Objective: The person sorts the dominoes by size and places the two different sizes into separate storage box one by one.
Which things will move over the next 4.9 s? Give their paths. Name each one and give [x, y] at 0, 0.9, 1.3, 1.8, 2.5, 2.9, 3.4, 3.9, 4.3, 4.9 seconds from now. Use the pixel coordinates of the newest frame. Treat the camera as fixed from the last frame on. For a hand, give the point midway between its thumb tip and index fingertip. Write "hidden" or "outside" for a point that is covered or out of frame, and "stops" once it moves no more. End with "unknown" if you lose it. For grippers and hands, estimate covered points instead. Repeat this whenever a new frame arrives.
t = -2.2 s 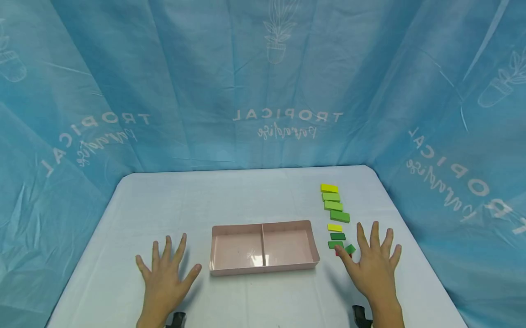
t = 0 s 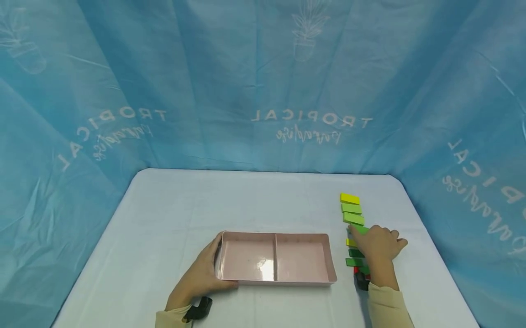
large green domino: [359, 230] [361, 230] [360, 221] [351, 218] [336, 219] [318, 230] [301, 234] [282, 243] [268, 250] [256, 254]
right hand: [364, 237] [366, 233] [363, 222] [354, 218] [337, 219] [319, 230] [302, 236] [282, 244] [268, 250] [254, 256]

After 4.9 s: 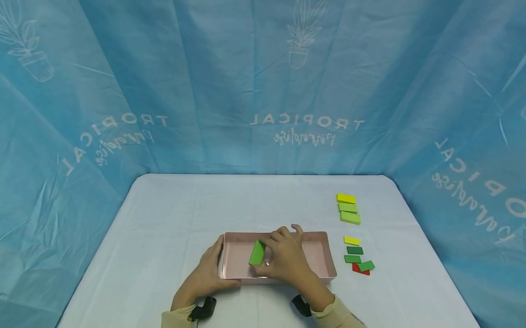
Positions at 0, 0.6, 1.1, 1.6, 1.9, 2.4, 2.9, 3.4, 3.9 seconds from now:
large green domino: [257, 252] [245, 256] [235, 256] [229, 259] stops
right hand: [256, 254] [243, 257] [233, 258] [229, 262] [228, 264] [228, 265] [227, 261] [239, 245] [255, 244]

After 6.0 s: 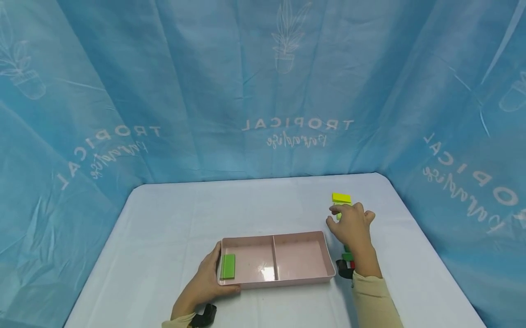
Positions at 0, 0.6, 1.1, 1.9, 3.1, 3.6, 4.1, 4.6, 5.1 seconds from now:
large lime green domino: [339, 216] [339, 216] [343, 211] [341, 211] [333, 217] [326, 221] [322, 222] [304, 227] [287, 233]
right hand: [331, 214] [345, 210] [350, 214] [349, 221] [339, 218] [329, 223] [325, 223] [307, 229] [289, 234]

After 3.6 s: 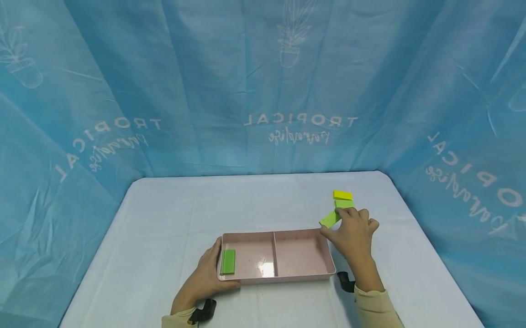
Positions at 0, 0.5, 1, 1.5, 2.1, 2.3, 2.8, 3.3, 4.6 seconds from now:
large lime green domino: [330, 220] [326, 220] [309, 225] [291, 231] [268, 238] [261, 241] [250, 246] [243, 256] [239, 260]
right hand: [331, 221] [327, 221] [309, 227] [291, 231] [267, 240] [261, 242] [249, 249] [241, 257] [236, 263]

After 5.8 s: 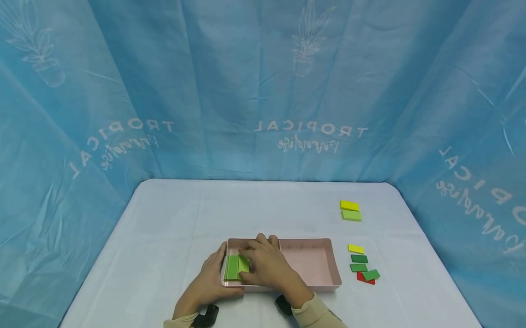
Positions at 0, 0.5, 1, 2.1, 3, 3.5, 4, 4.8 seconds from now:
right hand: [239, 263] [252, 256] [273, 250] [331, 233] [349, 224] [353, 222] stops

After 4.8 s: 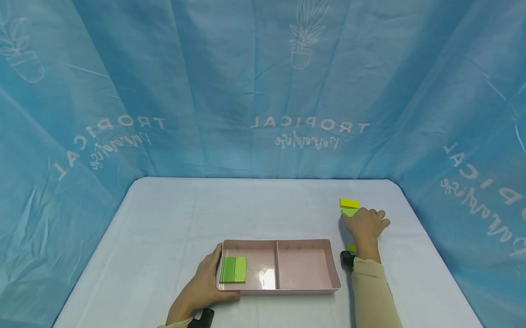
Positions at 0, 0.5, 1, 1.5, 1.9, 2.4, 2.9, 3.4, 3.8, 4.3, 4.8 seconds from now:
large lime green domino: [350, 212] [346, 215] [340, 225] [329, 226] [306, 236] [290, 242] [272, 253] [260, 262] [256, 261] [251, 267] [250, 267]
right hand: [356, 219] [351, 217] [344, 225] [332, 227] [310, 237] [293, 243] [275, 253] [262, 261] [259, 267] [256, 274] [255, 274]

